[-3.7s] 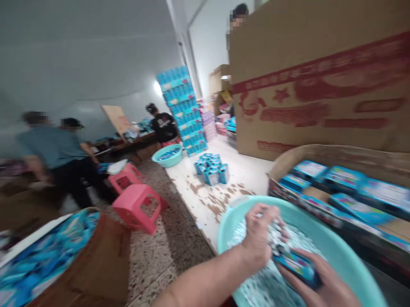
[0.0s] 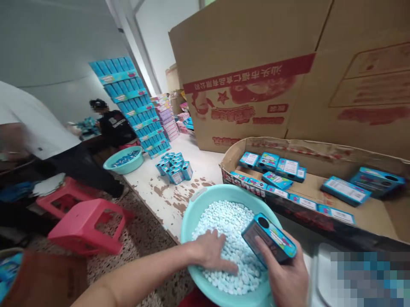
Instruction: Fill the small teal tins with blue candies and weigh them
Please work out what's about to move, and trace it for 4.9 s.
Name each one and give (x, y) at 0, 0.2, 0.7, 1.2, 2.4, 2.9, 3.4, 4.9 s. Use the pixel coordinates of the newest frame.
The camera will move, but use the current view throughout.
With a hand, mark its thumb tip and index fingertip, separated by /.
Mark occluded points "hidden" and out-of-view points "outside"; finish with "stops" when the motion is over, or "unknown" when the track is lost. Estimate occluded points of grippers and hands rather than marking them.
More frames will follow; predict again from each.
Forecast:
small teal tin: (268, 240) (268, 242) (269, 245) (261, 244) (240, 233) (245, 234) (257, 220) (239, 236)
handful of blue candies: hidden (245, 268) (217, 232) hidden (227, 218) (235, 217) hidden (227, 217)
left hand: (240, 271)/(225, 235) (254, 289)/(243, 256) (223, 221)/(224, 219) unknown
right hand: (259, 236)/(273, 230) (256, 236)/(271, 231) (260, 237)/(273, 236) (251, 238)/(263, 234) (232, 236)/(235, 225) (238, 236)/(239, 226) (251, 227)/(260, 217) (233, 240)/(237, 227)

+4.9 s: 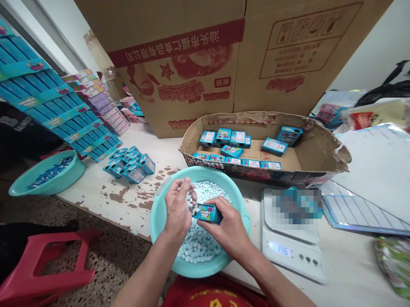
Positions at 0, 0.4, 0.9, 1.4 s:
left hand: (192, 177)/(188, 186) (192, 175)/(188, 186) (190, 172)/(190, 182) (198, 184)/(198, 195)

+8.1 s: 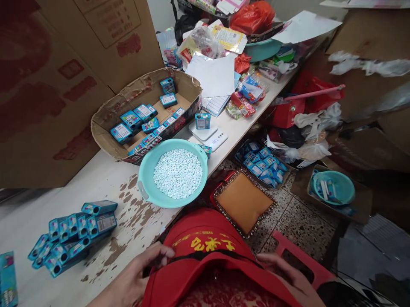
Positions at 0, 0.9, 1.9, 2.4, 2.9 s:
left hand: (174, 264)/(174, 262) (185, 269)/(186, 248) (214, 238)/(212, 228) (208, 237)/(208, 224) (219, 236)/(217, 228)
right hand: (266, 267)/(253, 260) (200, 258)/(194, 250) (242, 228)/(228, 218) (253, 228)/(248, 229) (244, 233)/(222, 213)

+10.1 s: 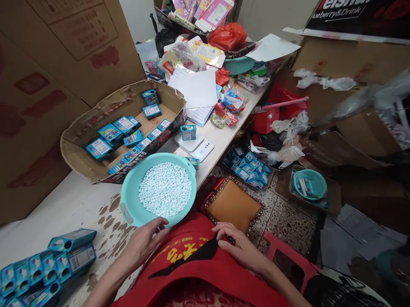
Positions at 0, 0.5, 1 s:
left hand: (167, 229)/(167, 228) (170, 223)/(171, 223) (234, 262)/(238, 247)
right hand: (218, 242)/(218, 243) (219, 239)/(224, 241) (245, 239)/(242, 235)

